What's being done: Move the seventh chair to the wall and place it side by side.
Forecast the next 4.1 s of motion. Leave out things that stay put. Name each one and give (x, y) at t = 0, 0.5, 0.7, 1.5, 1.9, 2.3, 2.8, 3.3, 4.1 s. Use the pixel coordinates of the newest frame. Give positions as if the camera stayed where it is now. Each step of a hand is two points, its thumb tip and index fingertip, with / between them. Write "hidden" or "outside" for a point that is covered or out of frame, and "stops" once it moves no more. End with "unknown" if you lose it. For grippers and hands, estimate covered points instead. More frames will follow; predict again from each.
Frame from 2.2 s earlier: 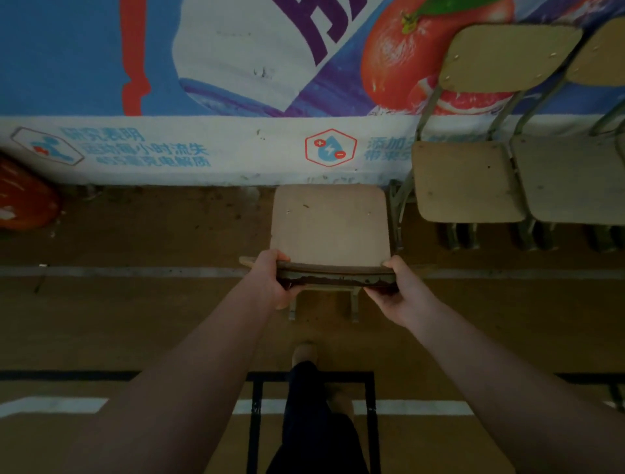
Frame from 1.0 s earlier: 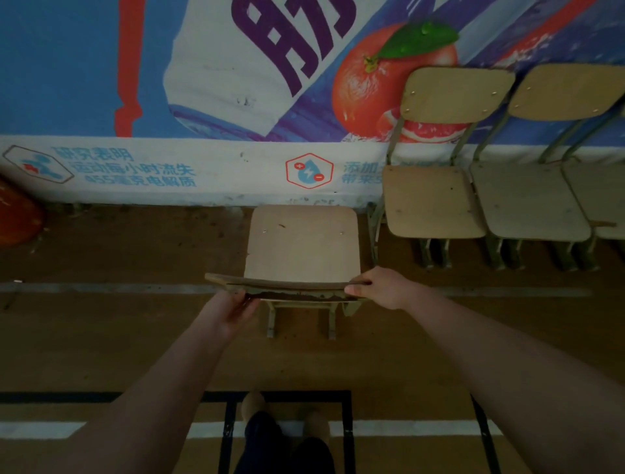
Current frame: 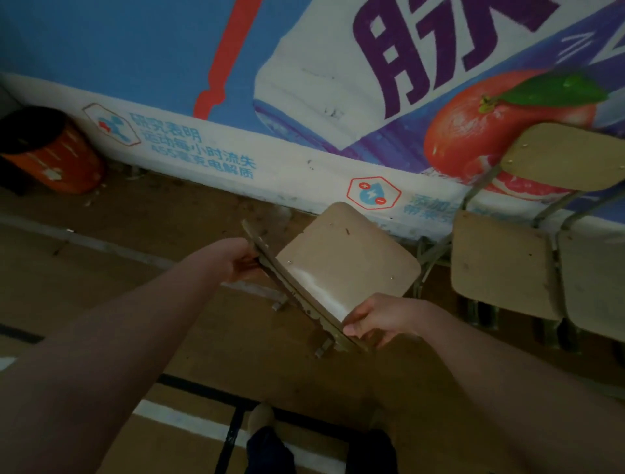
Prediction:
wooden chair with grey-beige seat: (334, 272) (361, 294) (357, 293) (349, 283) (376, 246) (385, 234) (394, 222) (390, 200) (382, 182)
left hand: (255, 259)/(263, 258) (304, 314)/(300, 301) (320, 315)/(310, 303) (336, 303)/(307, 300) (345, 247)/(321, 240) (356, 193)/(355, 172) (387, 156)/(400, 148) (361, 147)/(375, 103) (372, 117)/(381, 81)
right hand: (345, 333)/(342, 325) (340, 264)/(327, 269) (303, 260)/(272, 257) (281, 263)/(258, 268) (316, 190)/(303, 190) (403, 159)/(397, 156) (457, 170)/(451, 164) (443, 157)/(434, 119) (424, 133)/(435, 89)

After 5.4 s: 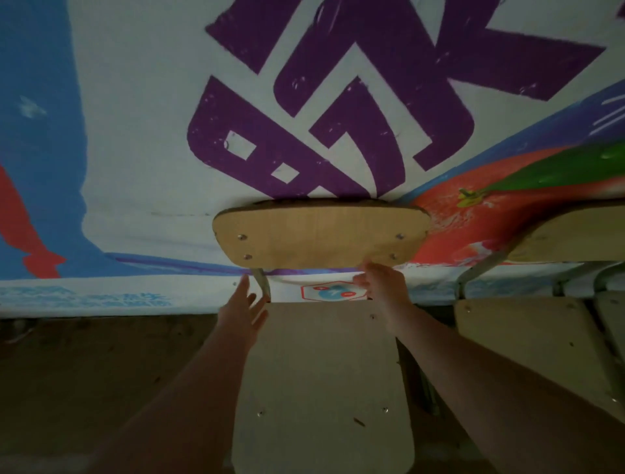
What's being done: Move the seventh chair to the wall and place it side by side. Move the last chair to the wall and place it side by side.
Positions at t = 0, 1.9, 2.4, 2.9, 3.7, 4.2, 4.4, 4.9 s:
wooden chair with grey-beige seat: (322, 342) (422, 350) (431, 339) (428, 345) (457, 355) stops
right hand: (360, 261)/(351, 272) (470, 246)/(446, 255) (473, 236)/(456, 250) (469, 238)/(461, 258) outside unknown

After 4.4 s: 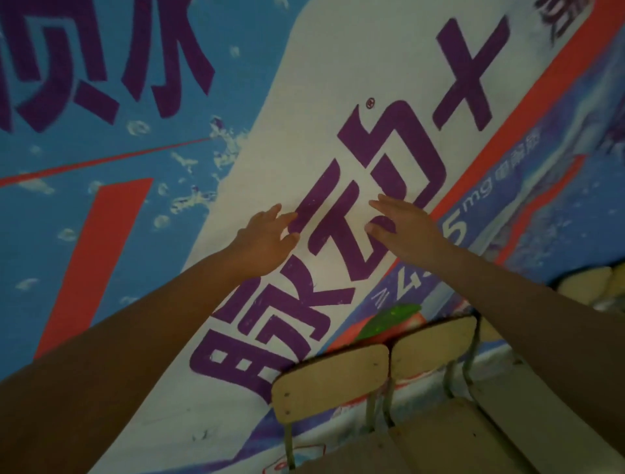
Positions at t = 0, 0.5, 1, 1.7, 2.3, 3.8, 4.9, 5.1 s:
left hand: (298, 230)/(294, 210) (460, 256)/(449, 227) outside unknown
right hand: (366, 226)/(370, 199) (548, 282)/(549, 247) outside unknown

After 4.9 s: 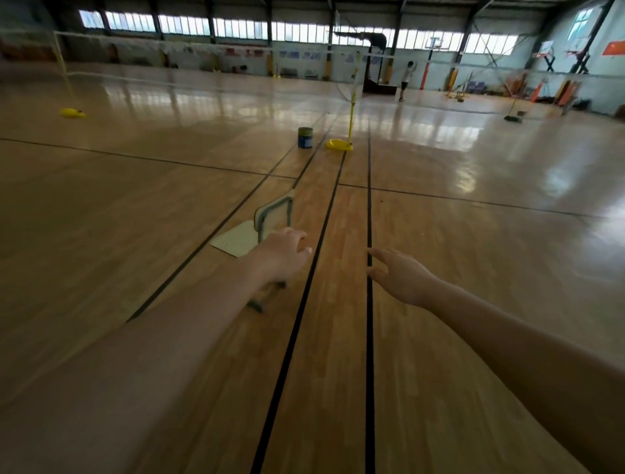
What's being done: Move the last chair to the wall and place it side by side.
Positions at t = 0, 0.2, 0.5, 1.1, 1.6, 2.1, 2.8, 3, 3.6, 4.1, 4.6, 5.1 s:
wooden chair with pale yellow seat: (250, 239) (250, 239) (250, 239) (250, 239) (250, 239) (250, 239) (250, 239) (250, 239) (250, 239) (250, 239) (231, 227) (229, 229)
left hand: (311, 246)/(305, 232) (297, 218)/(292, 208) (295, 187)/(290, 180) (319, 178)/(315, 176) (291, 180)/(286, 173) (278, 195)/(274, 187) (275, 212)/(265, 194) (267, 206)/(257, 188) (229, 170)/(232, 168) (216, 165)/(217, 175) (210, 164)/(210, 168) (200, 164)/(203, 170)
right hand: (367, 268)/(367, 247) (341, 236)/(341, 221) (332, 200)/(332, 189) (343, 176)/(341, 168) (309, 178)/(307, 174) (296, 194)/(288, 189) (294, 200)/(281, 193) (287, 196)/(273, 188) (253, 175)/(243, 171) (240, 167)/(233, 164) (222, 158)/(226, 168) (213, 162)/(219, 171)

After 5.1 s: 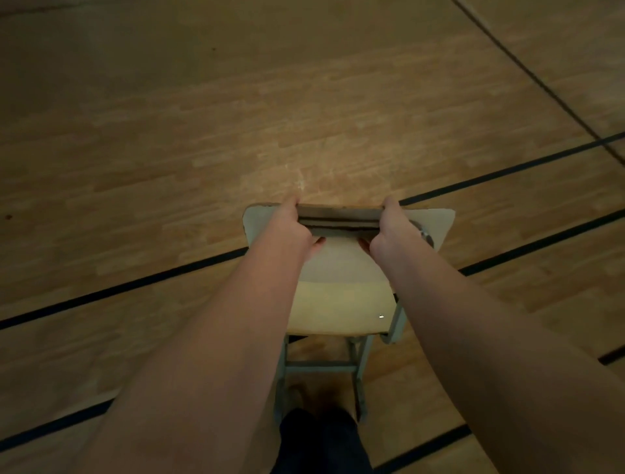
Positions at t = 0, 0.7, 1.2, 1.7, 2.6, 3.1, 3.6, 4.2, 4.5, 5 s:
wooden chair with pale yellow seat: (337, 298) (331, 313) (249, 287) (86, 362) outside outside outside outside outside hidden
left hand: (314, 193)/(312, 215) (286, 247)/(294, 258) (23, 333)/(45, 342) outside unknown
right hand: (379, 194)/(377, 223) (363, 236)/(366, 252) (140, 232)/(169, 241) outside unknown

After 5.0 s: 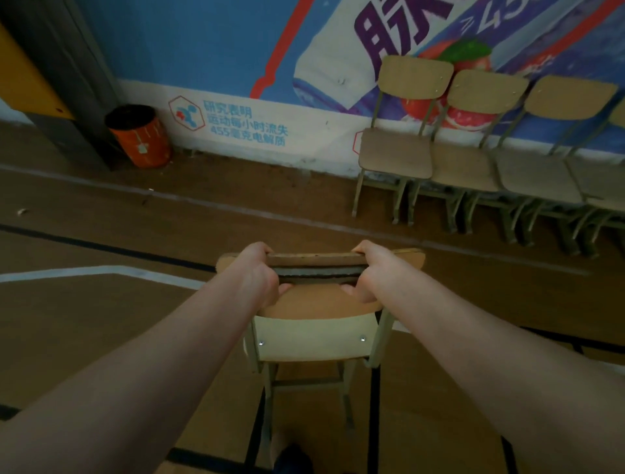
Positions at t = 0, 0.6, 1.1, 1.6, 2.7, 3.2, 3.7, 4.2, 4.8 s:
wooden chair with pale yellow seat: (316, 330) (308, 171) (286, 110) (292, 83) (281, 89) (282, 102) (279, 113) (271, 110) (255, 111)
left hand: (282, 251)/(279, 260) (289, 125)/(285, 133) (274, 82)/(273, 87) (283, 61)/(281, 67) (274, 76)/(272, 83) unknown
right hand: (343, 250)/(351, 262) (328, 126)/(332, 138) (306, 78)/(308, 82) (310, 60)/(309, 64) (305, 84)/(310, 76) (310, 115)/(310, 102) (304, 131)/(305, 125) (280, 120)/(284, 125) (263, 114)/(262, 117)

